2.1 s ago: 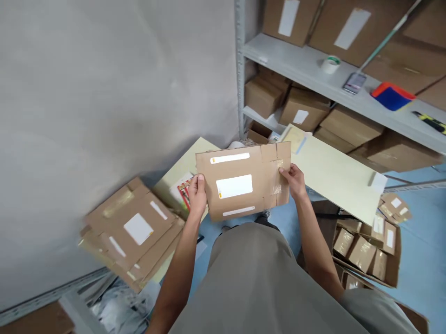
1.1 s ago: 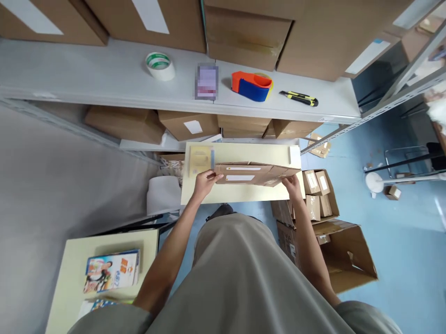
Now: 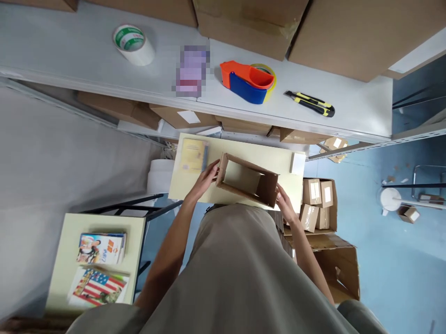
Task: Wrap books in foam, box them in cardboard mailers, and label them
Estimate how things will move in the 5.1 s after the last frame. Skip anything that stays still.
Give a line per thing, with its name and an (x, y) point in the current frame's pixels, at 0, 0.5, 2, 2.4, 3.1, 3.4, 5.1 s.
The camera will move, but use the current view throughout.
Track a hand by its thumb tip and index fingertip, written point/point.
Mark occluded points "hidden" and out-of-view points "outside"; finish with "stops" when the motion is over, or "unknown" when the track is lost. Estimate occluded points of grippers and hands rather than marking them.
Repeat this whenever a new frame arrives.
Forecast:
left hand: (218, 166)/(223, 164) (227, 172)/(226, 168) (227, 171)/(224, 163) (222, 169)/(223, 163) (226, 173)/(221, 159) (226, 171)/(226, 165) (225, 166)/(223, 167)
right hand: (277, 192)/(273, 180) (278, 179)/(273, 173) (266, 176)/(273, 165) (272, 172)/(269, 172) (269, 174)/(277, 162) (269, 174)/(270, 167) (265, 172)/(266, 168)

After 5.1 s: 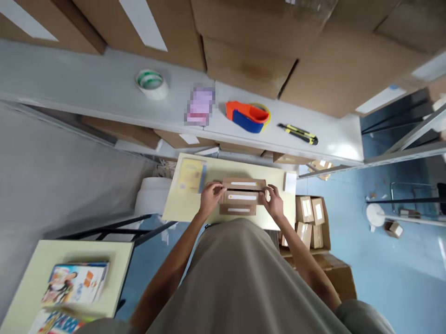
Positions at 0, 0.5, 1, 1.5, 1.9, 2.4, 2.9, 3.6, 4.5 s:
small cardboard mailer box: (242, 195) (235, 191) stops
orange and blue tape dispenser: (247, 116) (246, 115) (236, 178) (231, 191) (227, 205) (227, 222) (226, 220) (230, 187) (220, 182)
left hand: (225, 186)/(223, 187) (229, 132)/(226, 115) (228, 194)/(227, 190) (225, 203)/(227, 201) (207, 194)/(216, 197) (214, 210)/(218, 215) (211, 210)/(214, 215) (209, 184)/(211, 189) (225, 185)/(224, 189)
right hand: (263, 191)/(263, 187) (245, 126)/(250, 114) (231, 190)/(238, 183) (226, 200)/(234, 195) (229, 216)/(235, 205) (234, 232)/(238, 224) (229, 227)/(236, 222) (221, 190)/(245, 192) (212, 184)/(229, 182)

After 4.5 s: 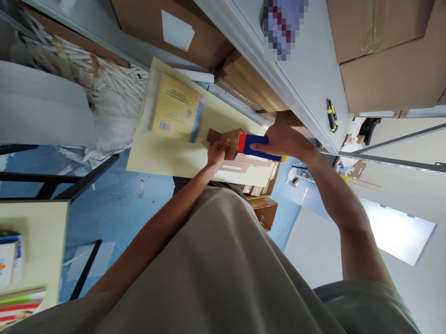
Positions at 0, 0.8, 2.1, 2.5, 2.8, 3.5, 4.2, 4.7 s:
small cardboard mailer box: (236, 153) (238, 154) (243, 158) (252, 157) (253, 157) (251, 156) (252, 158) (289, 170)
orange and blue tape dispenser: (258, 147) (255, 149) (272, 158) (304, 168) (289, 167) (281, 166) (272, 165) (302, 150)
left hand: (229, 141)/(226, 146) (247, 157)/(244, 144) (240, 164)/(242, 142) (240, 162)/(239, 142) (239, 161)/(236, 141) (240, 145)/(229, 141) (240, 145)/(231, 140) (292, 150)/(292, 139)
right hand: (250, 148)/(268, 150) (249, 149)/(264, 150) (264, 160)/(278, 159) (297, 169)/(307, 173) (284, 170)/(288, 171) (280, 168)/(278, 166) (269, 167)/(269, 166) (300, 158)/(300, 152)

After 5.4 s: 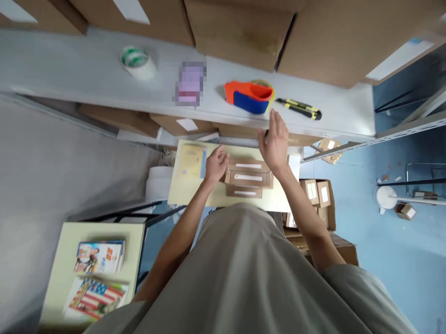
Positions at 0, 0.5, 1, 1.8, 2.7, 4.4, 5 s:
small cardboard mailer box: (247, 177) (247, 176) (249, 164) (246, 168) (248, 171) (251, 178) (251, 181)
left hand: (228, 155)/(227, 147) (230, 174)/(230, 174) (224, 176)/(222, 168) (226, 166)/(225, 163) (233, 176)/(233, 175) (156, 168)/(151, 172) (165, 156)/(166, 158)
right hand: (260, 134)/(267, 115) (268, 173)/(266, 176) (272, 178)/(270, 175) (270, 169)/(269, 168) (268, 170)/(264, 166) (267, 177)/(266, 168) (268, 178)/(267, 169)

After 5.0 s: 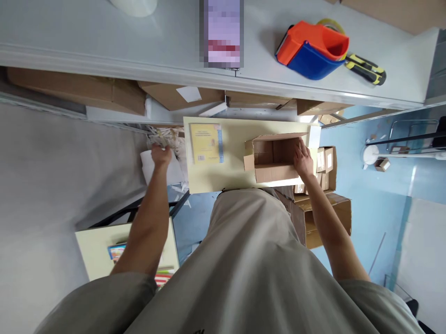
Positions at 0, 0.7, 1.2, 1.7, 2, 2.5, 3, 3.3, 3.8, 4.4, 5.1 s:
small cardboard mailer box: (275, 158) (272, 155) (271, 155) (271, 154) (330, 146) (330, 146) (330, 146) (330, 146) (284, 167) (285, 161) (289, 158)
foam-wrapped yellow book: (207, 144) (206, 141) (206, 137) (223, 135) (247, 133) (300, 145) (309, 153) (295, 150) (309, 152) (272, 157) (283, 153)
left hand: (173, 139)/(173, 140) (210, 152)/(189, 147) (223, 155)/(201, 141) unknown
right hand: (296, 154)/(293, 144) (295, 154)/(290, 143) (295, 153)/(289, 142) (294, 153)/(288, 143) (308, 153)/(297, 137) (321, 145)/(303, 143) (314, 150)/(302, 142) (327, 150)/(301, 145) (311, 146)/(305, 143) (276, 150)/(272, 150) (305, 159)/(311, 144)

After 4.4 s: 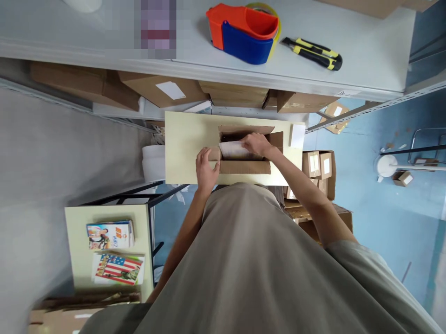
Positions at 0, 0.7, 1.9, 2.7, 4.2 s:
orange and blue tape dispenser: (242, 33) (242, 33) (242, 33) (242, 33) (224, 167)
foam-wrapped yellow book: (236, 150) (246, 146) hidden hidden hidden
left hand: (218, 162)/(212, 148) (236, 165)/(225, 146) (224, 149)/(224, 148) (221, 90)/(226, 82) (204, 152)/(216, 153)
right hand: (245, 145)/(243, 146) (271, 155)/(283, 140) (269, 148)/(267, 148) (261, 86)/(263, 59) (226, 179)/(237, 172)

